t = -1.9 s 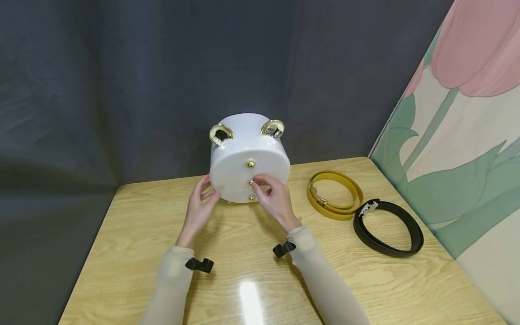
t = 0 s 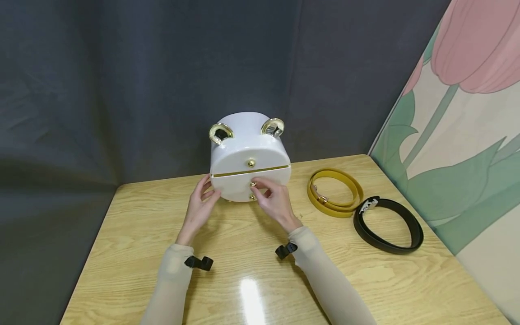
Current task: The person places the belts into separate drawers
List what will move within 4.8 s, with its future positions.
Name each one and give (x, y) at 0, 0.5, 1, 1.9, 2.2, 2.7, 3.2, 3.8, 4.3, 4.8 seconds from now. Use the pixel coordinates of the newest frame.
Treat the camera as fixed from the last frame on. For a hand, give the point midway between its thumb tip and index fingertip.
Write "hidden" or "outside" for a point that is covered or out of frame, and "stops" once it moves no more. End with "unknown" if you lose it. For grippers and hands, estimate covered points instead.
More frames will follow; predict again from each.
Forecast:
white drawer with gold knob: (249, 181) (249, 182) (250, 183) (250, 186) (251, 187) (252, 188) (253, 190) stops
right hand: (256, 185) (257, 187) (258, 189) (258, 194) (259, 195) (259, 197) (259, 200) (260, 202) stops

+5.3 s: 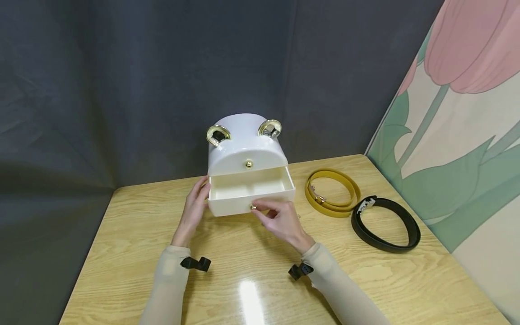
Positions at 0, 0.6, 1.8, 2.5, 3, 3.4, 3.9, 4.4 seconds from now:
right hand: (258, 209) (258, 214) (267, 217) (274, 220) (277, 221) (280, 220) (289, 219) (296, 216)

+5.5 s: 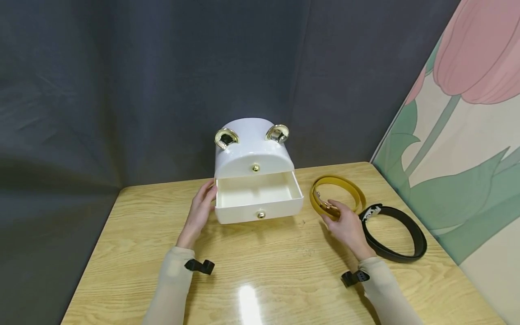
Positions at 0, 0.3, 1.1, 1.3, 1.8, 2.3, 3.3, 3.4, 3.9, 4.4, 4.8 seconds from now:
coiled yellow belt: (338, 198) (338, 198) (337, 197) (337, 198) (337, 198) (337, 197) (337, 196) (338, 196) (339, 192) (340, 189) (341, 187)
right hand: (332, 208) (334, 211) (334, 212) (334, 212) (334, 211) (336, 209) (339, 206) (339, 206) (340, 203) (340, 202) (342, 199)

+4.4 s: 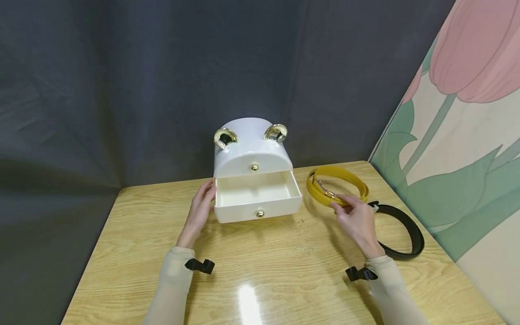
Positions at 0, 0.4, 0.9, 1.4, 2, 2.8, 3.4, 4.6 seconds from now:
coiled yellow belt: (338, 188) (339, 186) (340, 184) (340, 182) (341, 182) (337, 182) (333, 181) (321, 187)
right hand: (339, 200) (340, 197) (343, 198) (342, 198) (345, 198) (341, 199) (337, 199) (327, 207)

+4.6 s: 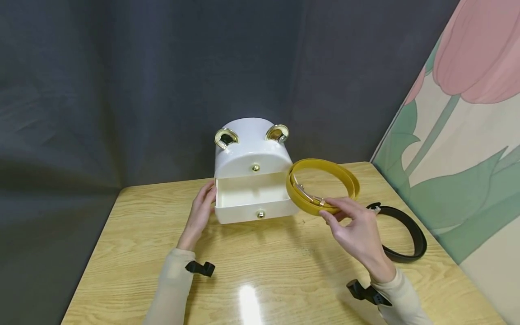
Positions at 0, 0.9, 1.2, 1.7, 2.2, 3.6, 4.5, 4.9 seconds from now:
coiled yellow belt: (323, 188) (313, 193) (308, 195) (295, 198) (278, 203) (262, 195) (260, 190) (259, 189)
right hand: (328, 208) (317, 216) (313, 217) (303, 221) (294, 224) (277, 203) (272, 197) (272, 195)

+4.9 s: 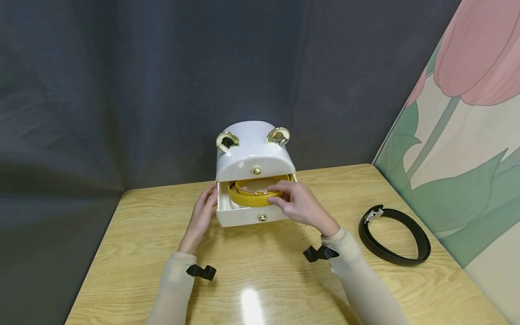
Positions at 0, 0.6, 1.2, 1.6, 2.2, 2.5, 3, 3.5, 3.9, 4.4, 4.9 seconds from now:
right hand: (273, 197) (269, 197) (268, 197) (268, 199) (269, 201) (269, 203) (269, 204) (265, 198) (272, 186) (276, 193) (270, 216)

